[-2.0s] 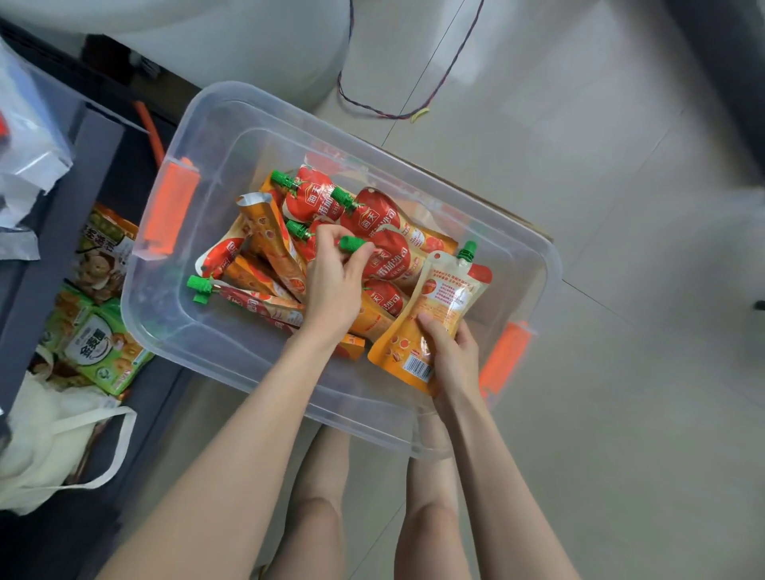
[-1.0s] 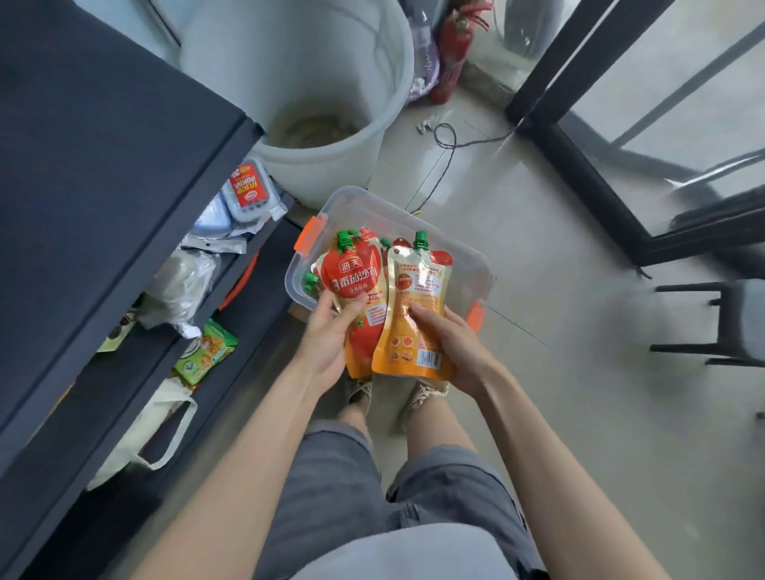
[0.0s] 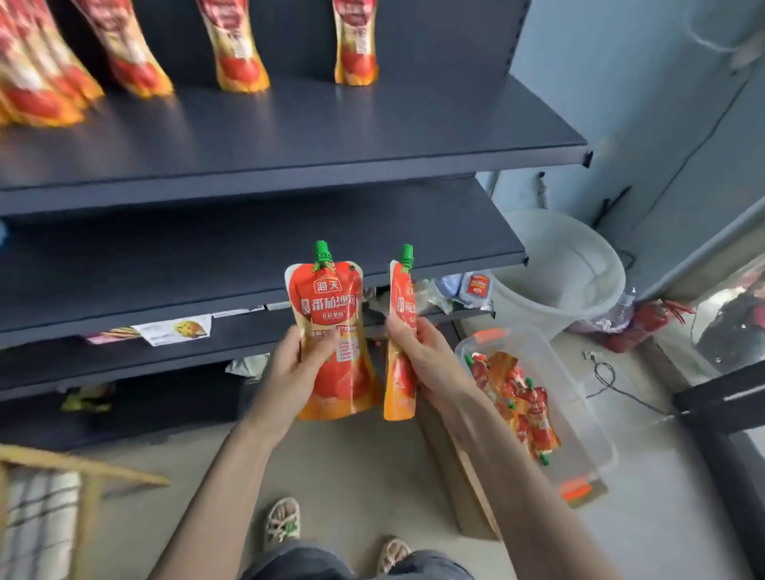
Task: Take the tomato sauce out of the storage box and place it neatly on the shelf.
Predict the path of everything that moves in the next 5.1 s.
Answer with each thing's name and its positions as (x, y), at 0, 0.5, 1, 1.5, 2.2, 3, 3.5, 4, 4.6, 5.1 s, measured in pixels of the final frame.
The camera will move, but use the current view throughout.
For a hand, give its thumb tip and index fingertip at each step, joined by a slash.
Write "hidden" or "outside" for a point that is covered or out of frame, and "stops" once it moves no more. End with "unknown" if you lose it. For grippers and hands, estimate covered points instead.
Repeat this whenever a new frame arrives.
red tomato sauce pouch with green cap: (331, 340) outside outside outside outside outside outside hidden hidden hidden
red tomato sauce pouch with green cap: (402, 338) (69, 218) outside outside outside outside outside hidden hidden hidden
left hand: (337, 332)/(340, 321) (26, 236)/(31, 226) outside outside outside outside (5, 169)/(3, 140) (303, 400)/(315, 377) (508, 406)/(518, 396) (545, 390)/(542, 386)
right hand: (383, 317)/(383, 324) (125, 225)/(150, 217) outside/(7, 93) outside/(4, 64) (19, 117)/(49, 86) (22, 121)/(57, 89) (99, 167)/(111, 156) (355, 417)/(365, 406) (557, 451)/(560, 446) (588, 405)/(581, 408)

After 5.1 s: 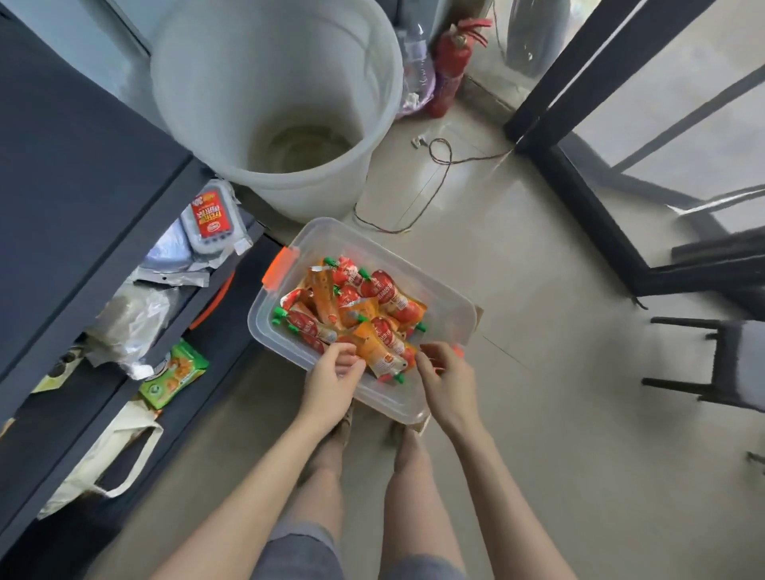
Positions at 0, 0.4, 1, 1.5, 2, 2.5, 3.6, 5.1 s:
red tomato sauce pouch with green cap: (311, 328) (323, 329) (325, 324) (355, 327) (364, 324) (369, 328) outside hidden
red tomato sauce pouch with green cap: (392, 337) (392, 337) (388, 333) (392, 316) (392, 311) (395, 314) outside hidden
left hand: (362, 359)/(358, 348) (339, 326)/(325, 338) (349, 318)/(316, 328) (371, 327)/(335, 321) (373, 322)/(337, 319) (373, 316)/(353, 320) outside unknown
right hand: (417, 347)/(412, 348) (400, 316)/(398, 318) (384, 325)/(386, 328) (394, 304)/(393, 311) (390, 299)/(386, 305) (395, 294)/(388, 304) outside unknown

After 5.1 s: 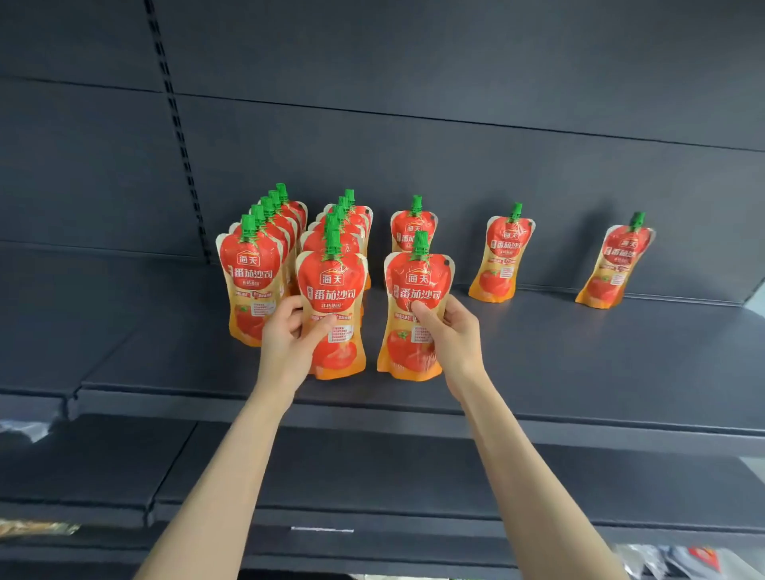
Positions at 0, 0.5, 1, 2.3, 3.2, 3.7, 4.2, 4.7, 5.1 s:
red tomato sauce pouch with green cap: (333, 313) (332, 301) (331, 295) stops
red tomato sauce pouch with green cap: (415, 315) (401, 301) (409, 286) (411, 263) stops
left hand: (336, 314)/(321, 306) (334, 311)/(323, 288) (333, 314)/(319, 291) (360, 357)/(355, 333) outside outside outside outside outside
right hand: (415, 298)/(416, 294) (398, 302)/(412, 289) (403, 307)/(425, 294) (464, 349)/(466, 344) outside outside outside outside outside

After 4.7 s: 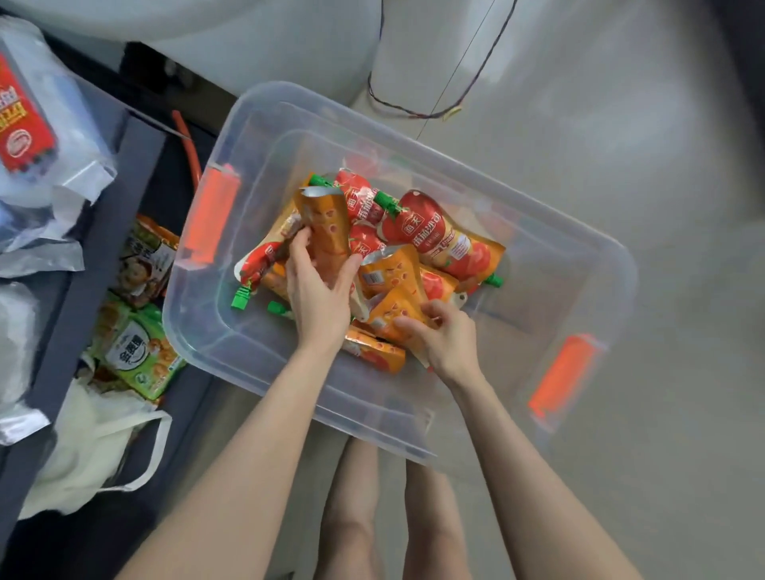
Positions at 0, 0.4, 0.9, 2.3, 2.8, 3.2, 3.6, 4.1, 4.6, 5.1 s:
red tomato sauce pouch with green cap: (330, 239) (365, 255) (352, 279) (333, 348) outside hidden hidden hidden hidden hidden
red tomato sauce pouch with green cap: (404, 323) (440, 295) (449, 302) (422, 347) outside hidden hidden hidden hidden hidden
left hand: (357, 250)/(310, 226) (380, 247)/(326, 236) (361, 257)/(321, 239) (335, 343)/(312, 339) outside unknown
right hand: (395, 314)/(412, 310) (450, 268)/(454, 271) (453, 275)/(460, 271) (412, 398)/(427, 360) outside unknown

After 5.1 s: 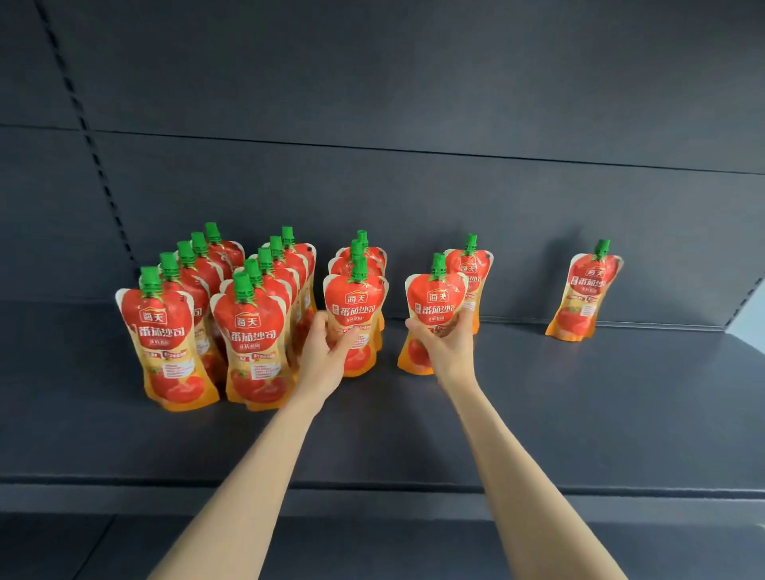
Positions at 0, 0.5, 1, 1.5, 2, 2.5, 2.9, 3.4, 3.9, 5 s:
red tomato sauce pouch with green cap: (432, 323) (429, 321) (428, 321) (489, 323) (514, 299) (494, 293) stops
red tomato sauce pouch with green cap: (469, 277) (469, 277) (469, 277) (469, 277) (461, 291) (433, 292) (430, 292) (426, 294) (419, 295) (412, 306)
red tomato sauce pouch with green cap: (583, 297) (583, 297) (583, 297) (583, 297) (583, 297) (583, 297) (583, 297) (583, 297) (571, 294) (566, 297)
left hand: (357, 326)/(345, 312) (356, 336)/(335, 320) (352, 333)/(333, 316) (419, 350)/(410, 335) (469, 312)/(439, 291) (443, 312)/(420, 294) (443, 312)/(420, 294) (443, 312)/(418, 295) (442, 313)/(419, 295) (450, 332)/(425, 308)
right hand: (406, 319)/(439, 301) (411, 351)/(440, 324) (412, 345)/(441, 322) (478, 343)/(495, 337) (507, 322)/(520, 312) (489, 320)/(497, 306) (494, 321)/(501, 308) (559, 311)/(578, 306) (554, 312)/(569, 305) (577, 345)/(586, 335)

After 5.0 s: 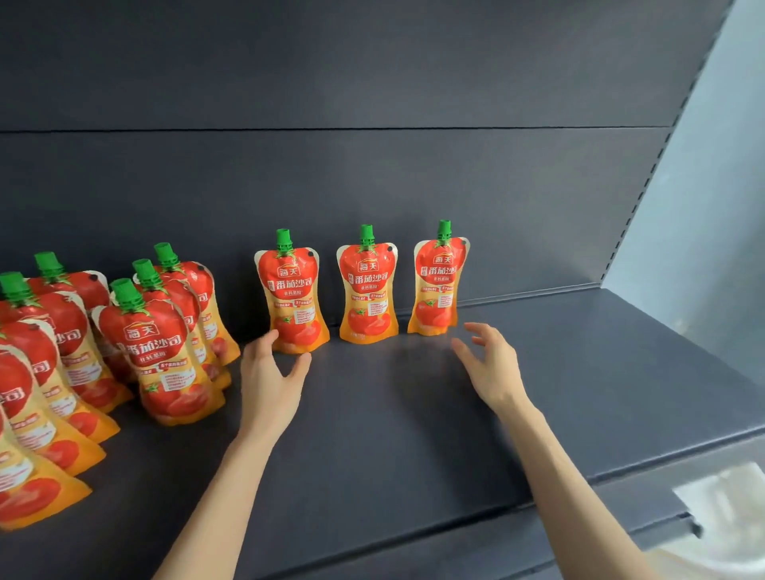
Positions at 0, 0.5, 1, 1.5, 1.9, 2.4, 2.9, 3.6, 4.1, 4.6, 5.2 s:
left hand: (306, 352)/(276, 327) (658, 563)/(662, 546) outside outside outside outside outside outside outside outside outside
right hand: (452, 339)/(463, 324) outside outside outside outside outside outside outside outside outside outside

